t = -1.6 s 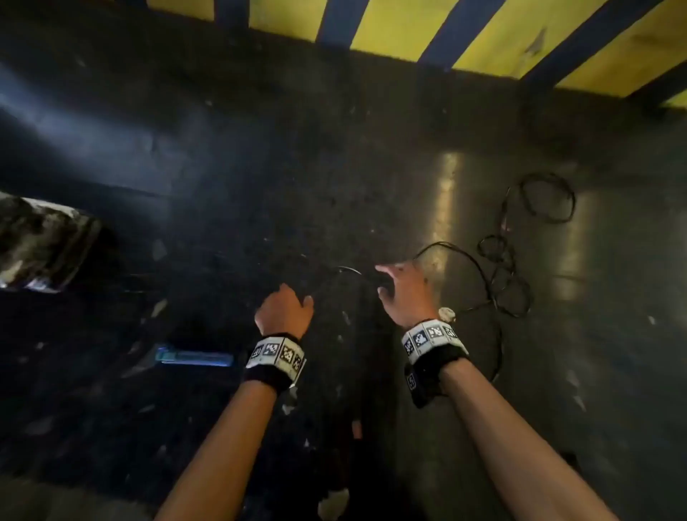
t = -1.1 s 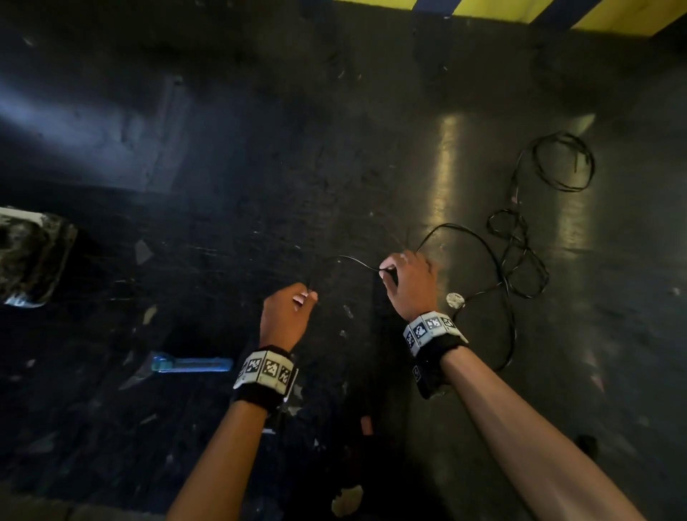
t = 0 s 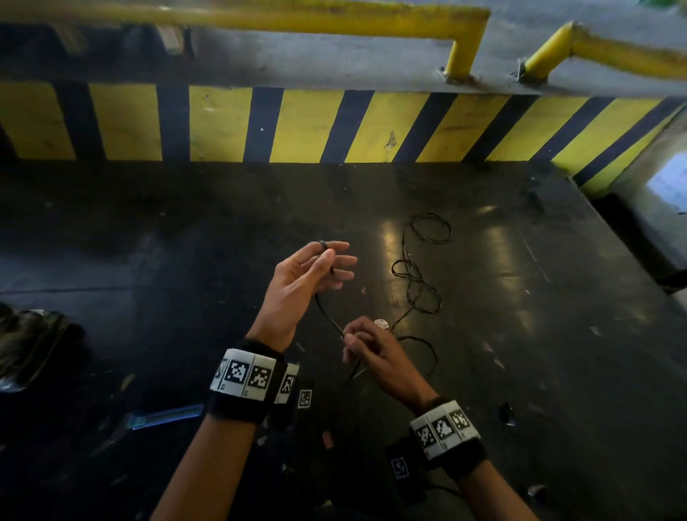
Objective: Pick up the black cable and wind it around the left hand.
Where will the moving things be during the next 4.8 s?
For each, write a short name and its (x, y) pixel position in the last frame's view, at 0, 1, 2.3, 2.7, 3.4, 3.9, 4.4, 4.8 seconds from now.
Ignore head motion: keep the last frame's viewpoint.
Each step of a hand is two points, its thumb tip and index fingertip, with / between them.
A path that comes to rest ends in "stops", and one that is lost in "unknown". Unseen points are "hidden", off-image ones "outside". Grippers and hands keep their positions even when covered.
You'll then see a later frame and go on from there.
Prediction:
black cable: (408, 290) (401, 290) (374, 288) (391, 313) (359, 299) (402, 319) (388, 320) (391, 328)
left hand: (328, 256)/(342, 250) (365, 286)/(386, 286) (337, 243)/(352, 239) (373, 274)/(402, 269) (338, 233)/(360, 225) (394, 292)/(409, 287) (379, 296)/(406, 278) (380, 294)/(427, 311)
right hand: (347, 336)/(344, 342) (386, 267)/(391, 267) (372, 323)/(372, 337) (381, 213)/(382, 224) (351, 344)/(351, 368) (431, 281)/(427, 279) (411, 259)/(398, 251) (413, 279)/(405, 256)

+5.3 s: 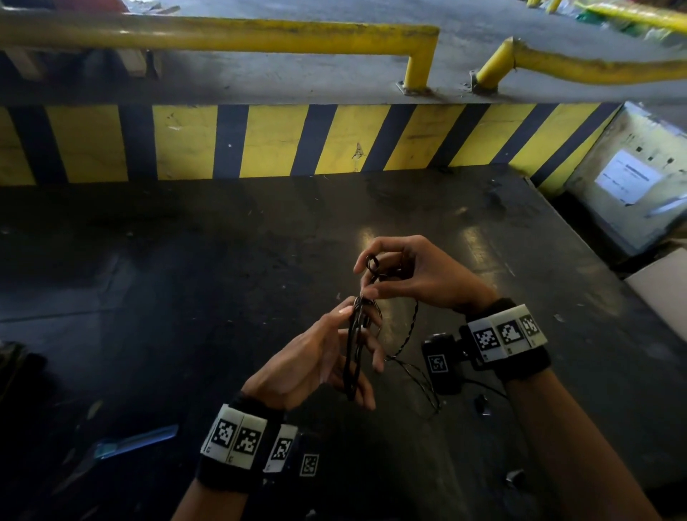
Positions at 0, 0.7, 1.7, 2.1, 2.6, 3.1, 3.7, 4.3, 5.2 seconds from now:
black cable: (359, 342) (346, 320) (282, 196) (341, 235) (287, 185) (325, 221) (279, 192) (264, 134) (260, 174)
left hand: (345, 304)/(378, 315) (325, 291)/(362, 292) (277, 152)/(295, 147) (331, 209)/(358, 203) (272, 142)/(294, 134) (322, 193)/(340, 189) (252, 142)/(289, 131) (226, 84)/(260, 83) (261, 142)/(269, 147)
right hand: (368, 290)/(358, 270) (378, 244)/(373, 249) (341, 254)/(340, 267) (340, 144)/(346, 162) (294, 295)/(301, 325) (332, 160)/(340, 169) (311, 222)/(313, 244) (320, 252)/(320, 256) (344, 183)/(350, 193)

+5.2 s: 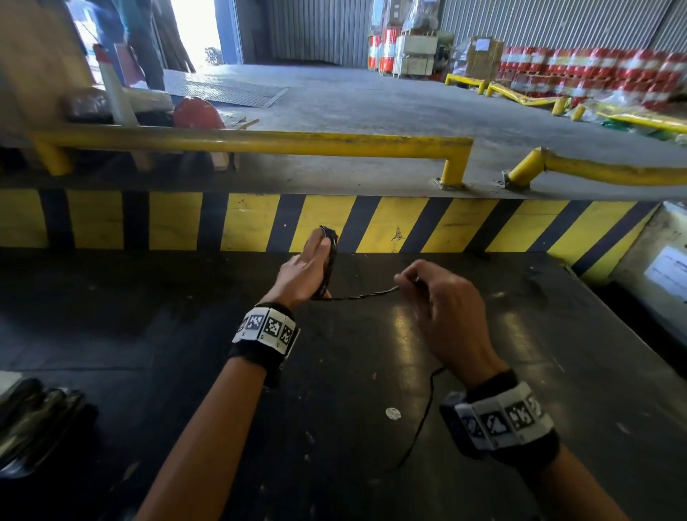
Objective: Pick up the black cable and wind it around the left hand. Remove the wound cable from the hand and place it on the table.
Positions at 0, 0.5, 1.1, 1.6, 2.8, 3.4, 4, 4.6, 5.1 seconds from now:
black cable: (327, 266) (364, 302) (316, 206) (371, 294) (362, 311) (313, 268) (358, 335) (382, 382) (451, 473)
left hand: (330, 240)/(334, 243) (358, 273)/(389, 275) (299, 178)/(317, 166) (369, 274)/(379, 274) (356, 290)/(379, 282) (301, 245)/(314, 229) (361, 326)/(361, 306) (357, 334)/(382, 364) (439, 435)/(442, 458)
right hand: (400, 280)/(403, 287) (355, 204)/(392, 241) (365, 318)/(365, 356) (391, 219)/(394, 244) (364, 242)/(378, 260) (331, 341)/(327, 362) (365, 344)/(376, 339) (385, 361)/(377, 335) (458, 444)/(451, 426)

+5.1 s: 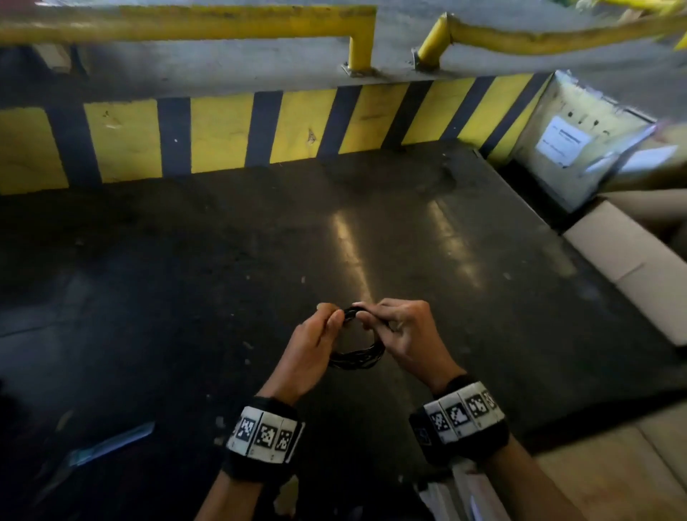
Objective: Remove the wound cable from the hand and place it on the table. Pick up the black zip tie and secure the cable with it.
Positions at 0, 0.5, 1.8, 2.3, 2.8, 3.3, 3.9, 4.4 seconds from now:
black cable: (355, 338) (442, 454) (434, 440) (423, 427) (414, 401) (407, 362) (374, 319) (372, 324)
small black cable tie: hidden (489, 415) (496, 394) (458, 366) (440, 349) (402, 330) (369, 293) (365, 295)
left hand: (343, 311)/(347, 329) (432, 429)/(430, 435) (419, 426)/(419, 435) (403, 414)/(407, 427) (396, 389)/(397, 402) (395, 351)/(399, 352) (355, 302)/(354, 298) (352, 299)/(350, 302)
right hand: (360, 315)/(354, 302) (446, 427)/(440, 421) (482, 394)/(474, 391) (447, 363)/(438, 347) (437, 346)/(446, 354) (395, 326)/(397, 322) (372, 308)/(363, 292) (369, 288)/(361, 295)

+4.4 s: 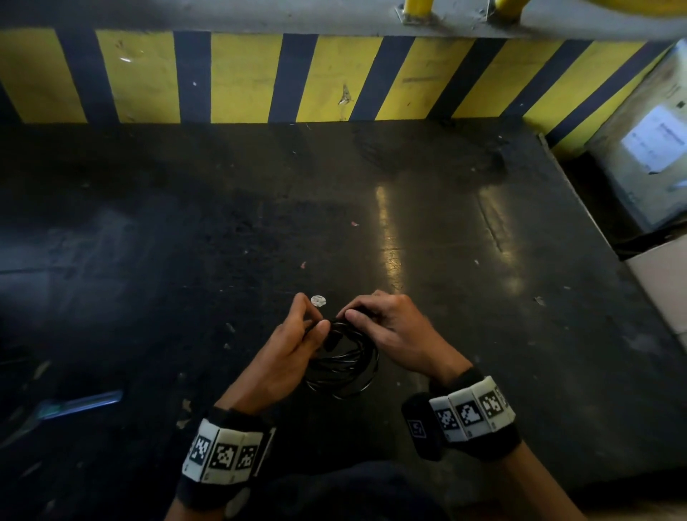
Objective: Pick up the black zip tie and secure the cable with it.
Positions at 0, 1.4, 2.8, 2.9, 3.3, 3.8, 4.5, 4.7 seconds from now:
black cable: (342, 359) (323, 360) (320, 295) (318, 288) (327, 268) (345, 337) (343, 353) (346, 361)
small black cable tie: (338, 325) (335, 314) (295, 266) (286, 261) (283, 271) (326, 377) (333, 386) (337, 392)
left hand: (325, 323)/(320, 327) (315, 322)/(300, 331) (284, 283)/(287, 293) (277, 279)/(283, 288) (301, 290)/(296, 287) (334, 320)/(331, 294) (332, 336)/(334, 322) (339, 344)/(341, 332)
right hand: (348, 312)/(338, 318) (327, 358)/(325, 306) (332, 326)/(334, 305) (331, 324)/(331, 311) (359, 281)/(349, 280) (361, 318)/(347, 305) (432, 377)/(438, 360) (428, 389)/(439, 373)

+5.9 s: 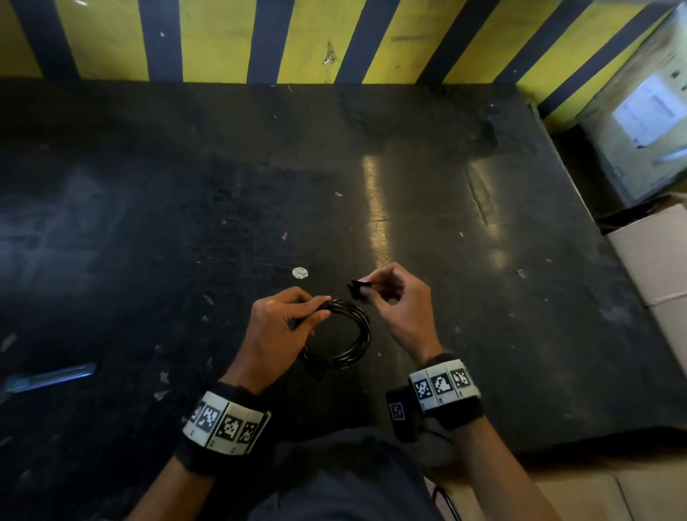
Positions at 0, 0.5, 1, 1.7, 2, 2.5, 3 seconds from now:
black cable: (336, 334) (337, 329) (332, 327) (329, 326) (318, 309) (307, 306) (300, 266)
small black cable tie: (360, 289) (359, 289) (343, 283) (337, 283) (342, 273) (336, 296) (323, 261)
left hand: (326, 313)/(329, 295) (320, 306)/(326, 287) (316, 303)/(322, 286) (312, 298)/(316, 282) (312, 295)/(305, 265) (279, 302)/(278, 319) (281, 262)/(275, 274)
right hand: (363, 288)/(369, 283) (361, 291)/(363, 287) (348, 284)/(340, 286) (326, 293)/(335, 293) (331, 273)/(340, 288) (328, 295)/(335, 296) (320, 264)/(323, 261)

